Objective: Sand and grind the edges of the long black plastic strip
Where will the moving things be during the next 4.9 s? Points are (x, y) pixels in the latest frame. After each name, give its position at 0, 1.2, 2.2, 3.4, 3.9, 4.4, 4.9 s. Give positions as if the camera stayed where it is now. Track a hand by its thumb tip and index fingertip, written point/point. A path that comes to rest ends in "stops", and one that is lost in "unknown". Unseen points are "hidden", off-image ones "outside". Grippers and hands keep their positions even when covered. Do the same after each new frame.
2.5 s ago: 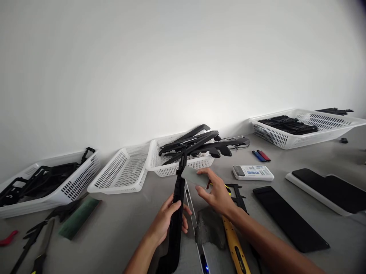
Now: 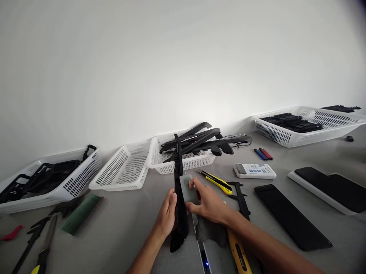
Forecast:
long black plastic strip: hidden (174, 176) (173, 176) (181, 178) (177, 175) (173, 175) (173, 174)
grey and white sanding sponge: (188, 190) (187, 187) (188, 208) (185, 186) (186, 194) (184, 206) (189, 199)
right hand: (189, 204)/(191, 192) (197, 192)/(188, 190) (197, 207)/(186, 211) (195, 187)/(185, 183) (195, 204)/(185, 197) (195, 217)/(181, 210) (199, 212)/(184, 208)

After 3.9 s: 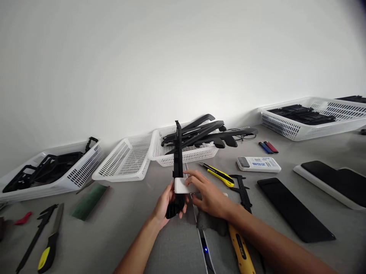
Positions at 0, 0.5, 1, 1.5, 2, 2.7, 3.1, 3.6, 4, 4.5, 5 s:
long black plastic strip: (178, 167) (174, 167) (175, 166) (176, 166) (178, 167) (183, 174) (180, 173) (178, 173) (178, 174) (176, 180) (177, 183)
grey and white sanding sponge: (187, 186) (185, 197) (190, 191) (191, 195) (190, 189) (188, 186) (191, 182) (193, 180) (188, 186) (193, 177) (191, 179)
left hand: (174, 180)/(188, 193) (169, 179)/(183, 188) (168, 178)/(184, 185) (170, 179)/(184, 188) (171, 181)/(185, 194) (174, 182)/(187, 191) (172, 181)/(183, 181) (172, 180)/(182, 183) (173, 181)/(180, 190) (173, 186)/(180, 182) (175, 182)/(181, 184)
right hand: (196, 195)/(186, 189) (196, 208)/(182, 201) (200, 204)/(185, 199) (203, 200)/(190, 194) (198, 196)/(188, 189) (195, 190)/(188, 184) (197, 191)/(190, 185) (198, 188)/(191, 181) (197, 191)/(188, 185) (197, 187)/(190, 181) (196, 188)/(189, 182)

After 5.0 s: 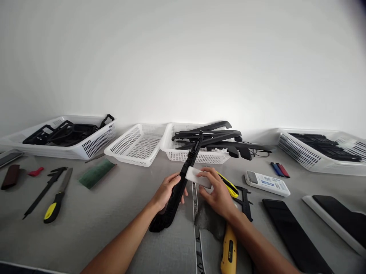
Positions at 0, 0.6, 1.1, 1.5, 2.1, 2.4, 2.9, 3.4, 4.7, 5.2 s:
long black plastic strip: (184, 177) (178, 185) (176, 194) (177, 197) (179, 200) (179, 201) (178, 200) (175, 200) hidden (173, 208)
grey and white sanding sponge: (198, 177) (200, 173) (195, 179) (195, 179) (197, 176) (198, 175) (197, 176) (203, 172) (200, 171) (207, 169)
left hand: (182, 176)/(186, 179) (177, 173)/(181, 187) (183, 177)/(183, 184) (178, 175)/(180, 178) (182, 175)/(186, 182) (184, 179)/(189, 184) (185, 182)/(186, 190) (182, 181)/(180, 189) unknown
right hand: (201, 187)/(196, 179) (203, 184)/(197, 174) (200, 187)/(192, 174) (198, 189)/(191, 177) (199, 186)/(193, 174) (201, 184)/(195, 173) (201, 184)/(195, 172) (205, 181)/(199, 170) (203, 179)/(199, 170) (214, 170)/(207, 166)

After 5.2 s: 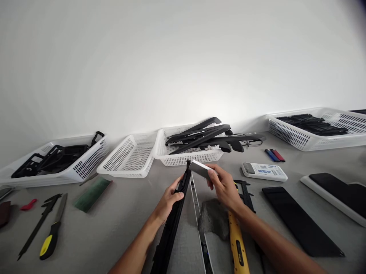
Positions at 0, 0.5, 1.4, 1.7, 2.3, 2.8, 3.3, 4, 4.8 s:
long black plastic strip: (174, 217) (176, 215) (179, 212) (179, 212) (180, 207) (188, 187) (188, 187) (187, 182) (186, 177)
grey and white sanding sponge: (202, 170) (199, 176) (198, 179) (196, 181) (201, 181) (204, 169) (197, 177) (196, 180) (204, 170)
right hand: (208, 170)/(201, 167) (205, 170)/(199, 171) (204, 170)/(200, 172) (203, 171)/(198, 173) (205, 173)/(201, 176) (210, 166)/(205, 167) (206, 171)/(202, 172) (203, 173)/(199, 175) (210, 167)/(206, 168)

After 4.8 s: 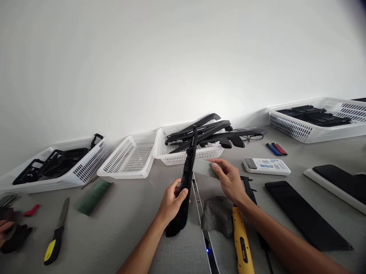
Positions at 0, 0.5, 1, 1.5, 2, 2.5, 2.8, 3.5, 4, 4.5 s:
long black plastic strip: (187, 176) (188, 171) (182, 168) (184, 164) (183, 165) (192, 167) (185, 166) (187, 162) (181, 157) (181, 156)
grey and white sanding sponge: (205, 167) (204, 171) (198, 177) (203, 173) (197, 185) (199, 182) (194, 182) (196, 175) (200, 177) (197, 184)
left hand: (189, 187)/(188, 184) (185, 185)/(187, 182) (181, 180)/(184, 177) (184, 182)/(186, 180) (184, 182)/(186, 180) (189, 187)/(193, 183) (187, 186)/(189, 181) (191, 192)/(186, 177) (184, 186)/(185, 173) (181, 183)/(186, 178)
right hand: (211, 164)/(207, 165) (209, 166)/(206, 167) (204, 171)/(200, 171) (206, 169)/(202, 170) (200, 176)/(196, 179) (202, 175)/(199, 177) (199, 176)/(197, 178) (204, 170)/(200, 170) (203, 172)/(200, 174) (201, 175)/(197, 178)

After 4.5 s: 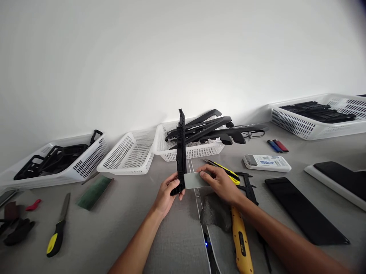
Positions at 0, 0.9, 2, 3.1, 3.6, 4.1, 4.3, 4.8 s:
long black plastic strip: (181, 152) (179, 152) (174, 153) (165, 152) (156, 151) (154, 157) (165, 155) (189, 156)
grey and white sanding sponge: (197, 180) (199, 174) (195, 182) (197, 192) (197, 192) (197, 192) (197, 192) hidden
yellow rotary grinder: (240, 239) (240, 239) (240, 239) (240, 239) (240, 239) (240, 215) (249, 221) (197, 210)
left hand: (181, 179)/(186, 174) (178, 180)/(186, 170) (178, 180)/(187, 173) (178, 185)/(178, 184) (166, 180)/(160, 168) (174, 184)/(173, 182) (176, 186)/(177, 183) (178, 188)/(174, 188)
right hand: (201, 172)/(197, 175) (207, 183)/(194, 175) (208, 187)/(193, 183) unknown

